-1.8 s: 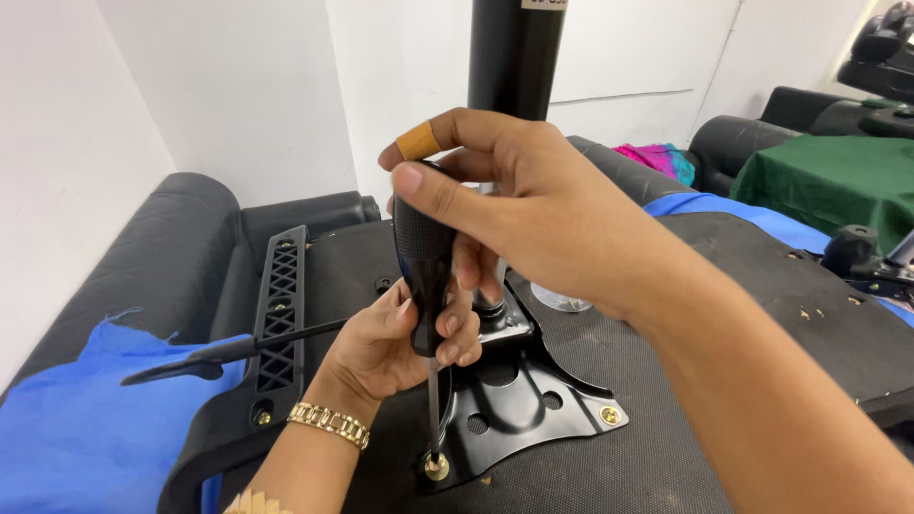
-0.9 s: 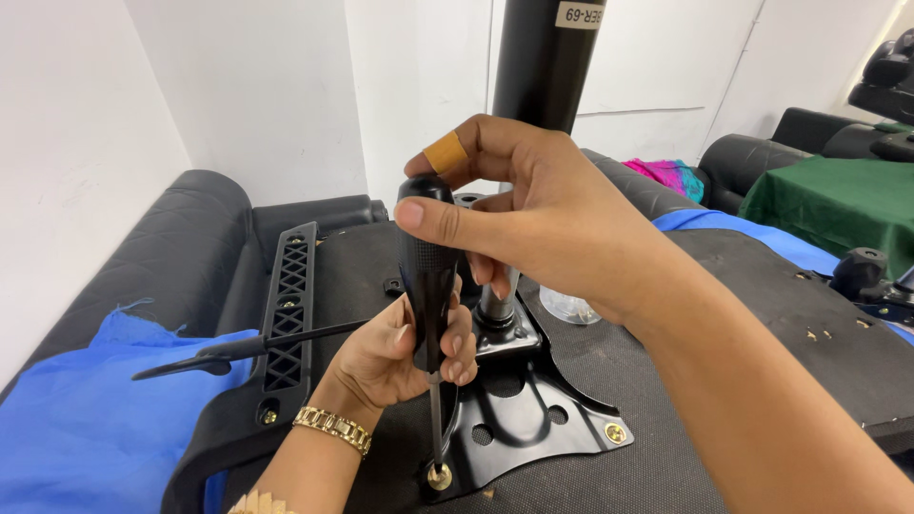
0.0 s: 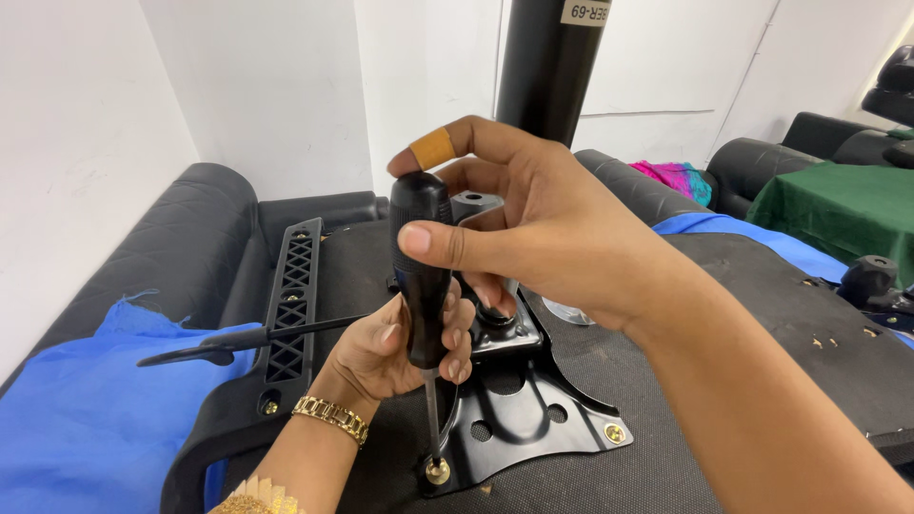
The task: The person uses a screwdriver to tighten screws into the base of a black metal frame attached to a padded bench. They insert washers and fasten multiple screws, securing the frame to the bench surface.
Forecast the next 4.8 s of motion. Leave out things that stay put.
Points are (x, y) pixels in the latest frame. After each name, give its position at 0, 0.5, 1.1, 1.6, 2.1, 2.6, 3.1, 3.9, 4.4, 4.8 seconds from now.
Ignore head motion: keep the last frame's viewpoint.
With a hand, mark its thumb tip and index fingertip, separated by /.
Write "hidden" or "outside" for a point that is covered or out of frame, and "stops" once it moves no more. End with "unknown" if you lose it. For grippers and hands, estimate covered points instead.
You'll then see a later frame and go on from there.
black-handled screwdriver: (424, 304) (424, 307) (416, 308) (427, 309) (415, 314) (425, 311) (429, 314) (423, 332) (422, 319) (435, 319)
brass screw: (437, 471) (438, 475) (433, 484) (435, 481) (438, 476) (439, 477) (438, 480) (461, 512) outside outside
left hand: (388, 332)/(442, 308) (393, 344)/(448, 307) (391, 347)/(443, 318) (400, 360)/(453, 329) (388, 361)/(440, 329) (395, 366)/(449, 333) (397, 358)/(450, 330) (405, 361)/(464, 344) (409, 335)/(457, 312) (413, 337)/(466, 313)
right hand: (401, 234)/(391, 171) (396, 220)/(381, 181) (398, 187)/(364, 172) (409, 186)/(391, 171) (386, 226)/(361, 179) (374, 238)/(403, 184) (387, 246)/(389, 183) (378, 256)/(371, 196) (418, 220)/(366, 169) (473, 238)/(408, 220)

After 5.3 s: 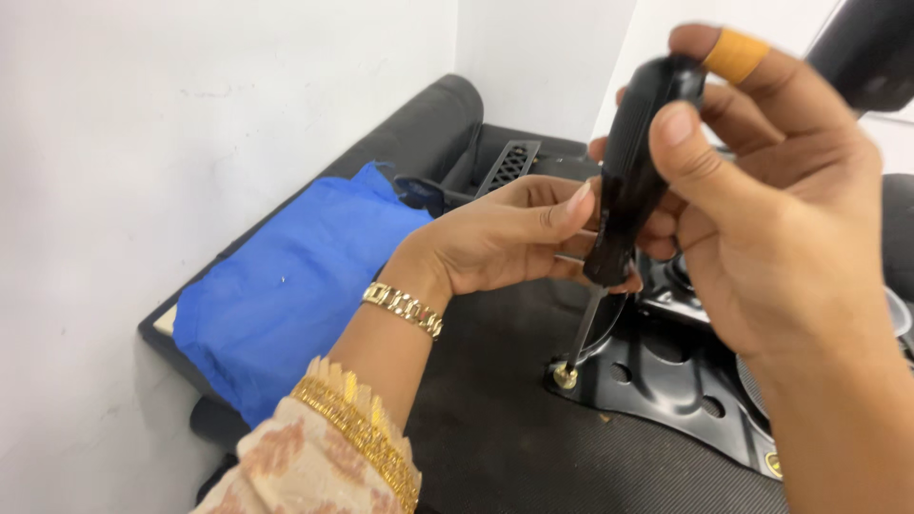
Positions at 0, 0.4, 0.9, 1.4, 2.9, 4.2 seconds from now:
black-handled screwdriver: (623, 214) (630, 235) (637, 241) (647, 246) (634, 240) (630, 252)
brass screw: (566, 376) (572, 383) (571, 384) (596, 382) (565, 385) (561, 397)
left hand: (584, 189)/(648, 220) (723, 205)/(699, 124) (707, 234)/(692, 163) (711, 228)/(679, 129) (684, 218)/(682, 119) (708, 208)/(704, 136)
right hand: (678, 130)/(685, 62) (656, 144)/(668, 100) (715, 117)/(694, 76) (695, 123)/(670, 103) (676, 113)/(690, 112) (703, 110)/(696, 92)

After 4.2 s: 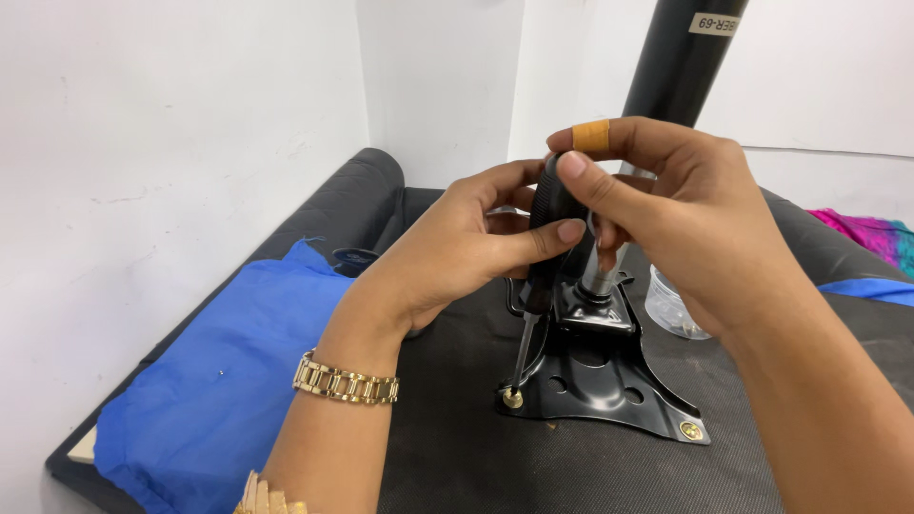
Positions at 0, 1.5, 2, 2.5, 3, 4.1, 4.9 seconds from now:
brass screw: (511, 398) (495, 390) (504, 389) (523, 399) (507, 392) (506, 386) (525, 391)
left hand: (583, 231)/(576, 178) (578, 249)/(560, 170) (591, 226)/(579, 149) (575, 241)/(572, 176) (578, 255)/(582, 207) (582, 254)/(587, 225) (575, 254)/(576, 252)
right hand: (565, 163)/(562, 149) (568, 176)/(561, 160) (573, 186)/(580, 156) (544, 196)/(566, 178) (547, 180)/(568, 161) (557, 174)/(569, 156) (554, 169)/(528, 140)

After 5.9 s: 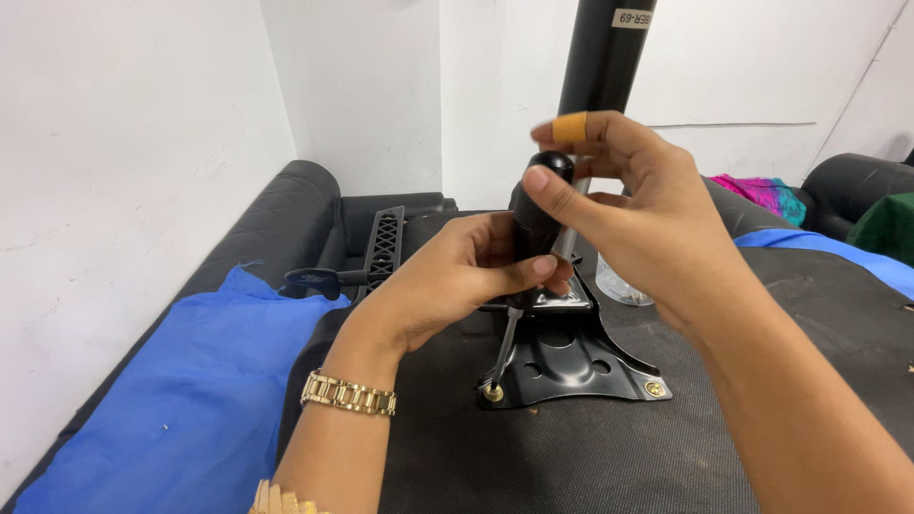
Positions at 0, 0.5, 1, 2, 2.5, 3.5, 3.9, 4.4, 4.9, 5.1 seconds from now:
black-handled screwdriver: (527, 264) (535, 261) (550, 267) (529, 266) (533, 256) (522, 261) (518, 262) (525, 266) (529, 268) (537, 267)
brass screw: (493, 391) (518, 392) (541, 401) (500, 395) (515, 387) (518, 393) (498, 386) (486, 385) (513, 396) (521, 399)
left hand: (558, 265)/(562, 255) (573, 249)/(558, 233) (585, 242)/(551, 175) (564, 246)/(564, 161) (562, 241)/(540, 156) (559, 238)/(540, 185) (554, 248)/(557, 204) (557, 256)/(571, 210) (564, 260)/(565, 245) (580, 260)/(566, 250)
right hand: (527, 177)/(539, 141) (556, 179)/(564, 123) (558, 175)/(558, 126) (555, 171)/(554, 95) (567, 168)/(549, 86) (520, 186)/(544, 114) (530, 180)/(553, 100) (537, 181)/(560, 91) (550, 180)/(541, 88) (530, 186)/(543, 108)

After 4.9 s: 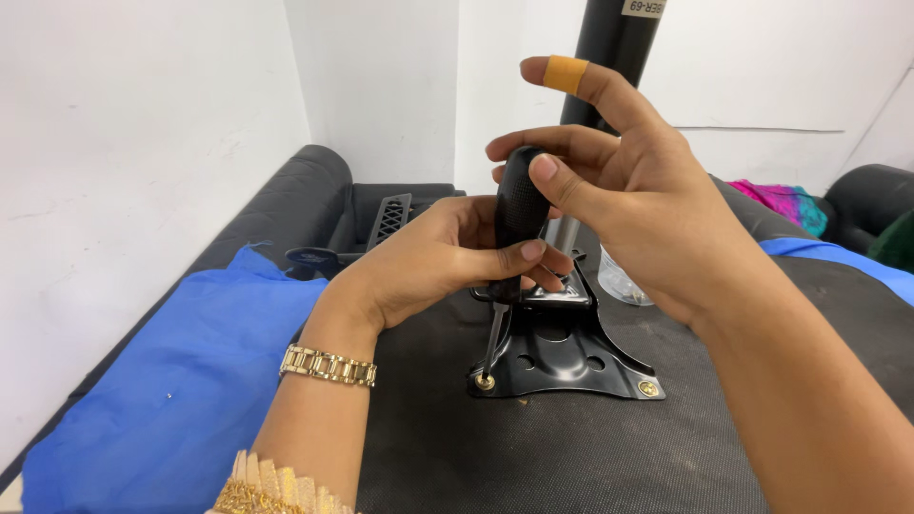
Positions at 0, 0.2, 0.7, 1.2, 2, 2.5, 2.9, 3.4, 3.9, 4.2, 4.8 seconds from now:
black-handled screwdriver: (510, 257) (520, 257) (536, 254) (521, 255) (514, 260) (491, 258) (498, 260) (517, 262) stops
brass screw: (484, 381) (499, 387) (535, 384) (503, 377) hidden hidden hidden (473, 385) (481, 381) stops
left hand: (544, 251)/(551, 238) (561, 252)/(552, 243) (574, 254)/(568, 239) (552, 267)/(565, 246) (491, 394)/(478, 374) (495, 391)/(485, 375) (491, 390)/(478, 375) (497, 375)/(487, 365) (525, 320)/(533, 284) (535, 314)/(542, 296) (534, 300)/(545, 292)
right hand: (532, 170)/(531, 78) (516, 176)/(535, 98) (547, 166)/(547, 88) (540, 175)/(527, 93) (496, 185)/(529, 122) (513, 193)/(498, 116) (508, 199)/(497, 119) (506, 182)/(531, 76) (512, 194)/(526, 116) (539, 191)/(530, 99) (544, 196)/(547, 88)

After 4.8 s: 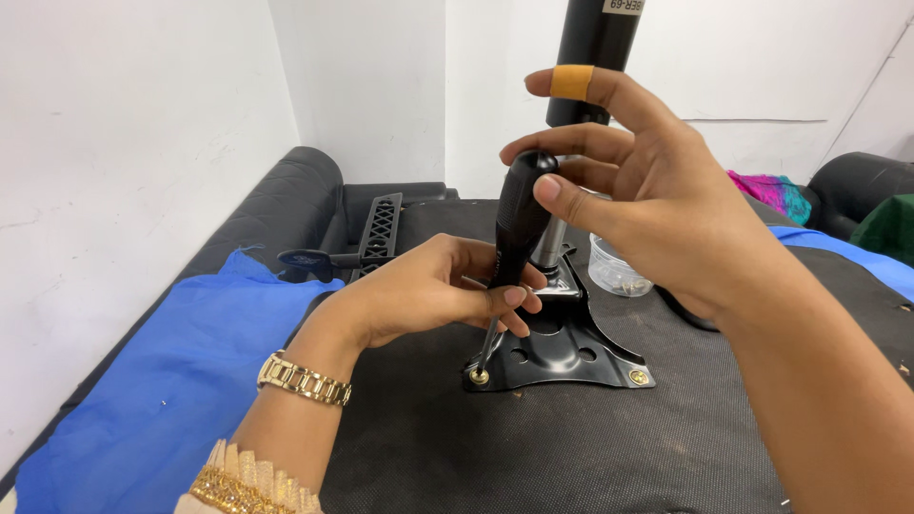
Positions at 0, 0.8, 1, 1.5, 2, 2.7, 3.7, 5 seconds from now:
black-handled screwdriver: (511, 257) (509, 265) (507, 260) (499, 258) (513, 256) (499, 256) (495, 249) (482, 256)
brass screw: (478, 377) (475, 383) (474, 384) (470, 386) (473, 384) (484, 379) (471, 384) (448, 374)
left hand: (525, 297)/(536, 289) (539, 279)/(548, 279) (538, 277)/(546, 276) (534, 272)/(546, 271) (539, 287)/(556, 248) (553, 245)/(543, 255) (519, 190)/(508, 197) (455, 211)/(463, 228)
right hand: (531, 193)/(531, 85) (511, 191)/(511, 99) (530, 191)/(519, 90) (525, 170)/(521, 74) (517, 172)/(564, 118) (513, 179)/(546, 136) (517, 284)/(495, 287) (460, 177)/(462, 154)

